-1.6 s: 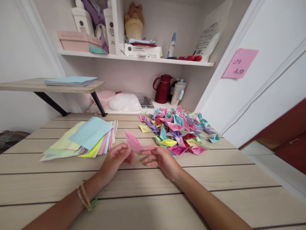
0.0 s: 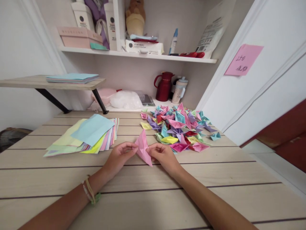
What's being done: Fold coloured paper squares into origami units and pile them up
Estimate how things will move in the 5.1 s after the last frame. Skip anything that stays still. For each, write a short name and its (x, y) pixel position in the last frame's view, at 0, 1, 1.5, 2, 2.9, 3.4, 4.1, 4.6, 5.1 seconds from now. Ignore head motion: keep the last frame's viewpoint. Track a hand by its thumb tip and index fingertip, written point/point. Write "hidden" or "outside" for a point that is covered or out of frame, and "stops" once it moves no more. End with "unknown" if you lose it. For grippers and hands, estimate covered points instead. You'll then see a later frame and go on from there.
pink origami paper: (143, 148) (143, 150) (144, 154) (144, 154) (143, 159) (142, 153) (144, 153) (144, 151) (142, 141)
left hand: (138, 150)/(138, 148) (138, 152)/(138, 149) (139, 154)/(137, 153) (139, 153)/(136, 152) (137, 152)/(133, 148) (139, 162)/(139, 147) (138, 152)/(137, 148) (137, 150)/(135, 148) (138, 153)/(141, 147)
right hand: (147, 151)/(147, 152) (148, 150)/(146, 152) (146, 153)/(147, 154) (147, 152)/(144, 151) (151, 154)/(141, 148) (148, 152)/(147, 152) (151, 146)/(152, 145) (152, 144)/(152, 140) (151, 148)/(148, 144)

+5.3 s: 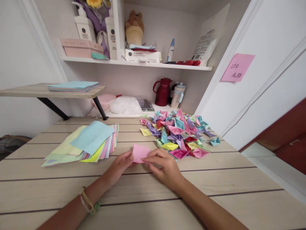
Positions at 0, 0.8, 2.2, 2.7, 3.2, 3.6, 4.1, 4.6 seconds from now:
pink origami paper: (141, 153) (139, 164) (141, 158) (142, 162) (143, 161) (142, 159) (140, 161) (143, 162)
left hand: (137, 157)/(143, 154) (138, 159)/(139, 162) (137, 159)/(138, 160) (141, 168)/(140, 161) (138, 160)/(139, 158) (137, 160)/(141, 159) (135, 158)/(136, 168) (140, 165)/(145, 168)
right hand: (149, 164)/(142, 161) (148, 168)/(144, 158) (147, 168)/(145, 154) (147, 158)/(149, 158) (146, 166)/(145, 158) (148, 162)/(143, 158) (146, 163)/(146, 164) (145, 160)/(147, 152)

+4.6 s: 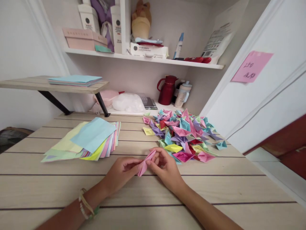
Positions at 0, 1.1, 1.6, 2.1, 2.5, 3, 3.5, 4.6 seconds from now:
pink origami paper: (146, 163) (147, 154) (147, 153) (150, 153) (152, 149) (152, 149) (149, 152) (148, 153)
left hand: (143, 166)/(147, 170) (143, 164)/(149, 158) (140, 165)/(145, 152) (139, 167)/(147, 152) (150, 157)/(151, 152) (148, 156)/(152, 147) (146, 153)/(148, 147) (147, 159)/(146, 152)
right hand: (148, 162)/(150, 152) (148, 157)/(144, 152) (146, 158)/(143, 153) (149, 156)/(145, 162) (153, 153)/(150, 151) (153, 154)/(150, 156) (154, 154)/(149, 149) (154, 153)/(155, 148)

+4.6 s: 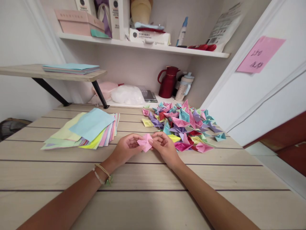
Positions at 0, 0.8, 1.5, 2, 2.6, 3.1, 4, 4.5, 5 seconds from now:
left hand: (144, 147)/(143, 142) (143, 144)/(143, 143) (143, 142)/(142, 141) (144, 147)/(143, 144) (143, 144)/(141, 140) (142, 143)/(141, 141) (140, 141)/(143, 144) (141, 145)/(142, 141) (142, 145)/(143, 142)
right hand: (151, 141)/(153, 137) (148, 145)/(148, 145) (150, 144)/(151, 141) (150, 145)/(149, 139) (150, 144)/(150, 135) (151, 143)/(148, 140) (150, 147)/(148, 143) (150, 144)/(148, 146) (150, 148)/(148, 146)

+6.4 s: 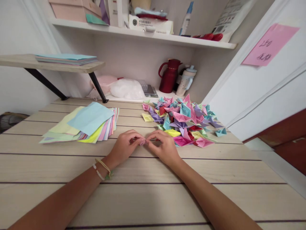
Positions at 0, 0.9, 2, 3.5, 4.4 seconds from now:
pink origami paper: (143, 141) (142, 138) (171, 117) hidden hidden
light blue origami paper: (91, 118) (91, 118) (92, 114) (144, 141) (138, 142)
left hand: (144, 139)/(145, 144) (144, 138)/(144, 138) (104, 123)/(96, 117) (126, 129)/(129, 134) (139, 139)/(134, 124)
right hand: (149, 142)/(147, 142) (147, 140)/(146, 132) (174, 126)/(175, 122) (165, 133)/(158, 136) (147, 154)/(143, 149)

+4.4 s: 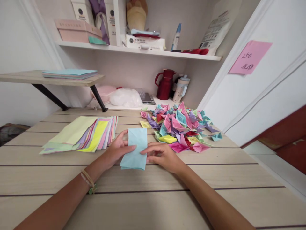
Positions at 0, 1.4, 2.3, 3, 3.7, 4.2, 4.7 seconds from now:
light blue origami paper: (135, 149) (149, 134) (135, 150) (142, 140) (141, 149) (140, 150) (143, 151)
left hand: (137, 146)/(133, 132) (138, 146)/(138, 147) (134, 142)/(132, 138) (140, 151)/(136, 138) (141, 155)/(142, 148) (142, 156)/(142, 145) (143, 157)/(144, 146)
right hand: (145, 161)/(140, 156) (151, 143)/(153, 135) (144, 159)/(139, 151) (150, 143)/(151, 138) (148, 145)/(145, 143) (144, 150)/(143, 140) (142, 151)/(143, 141)

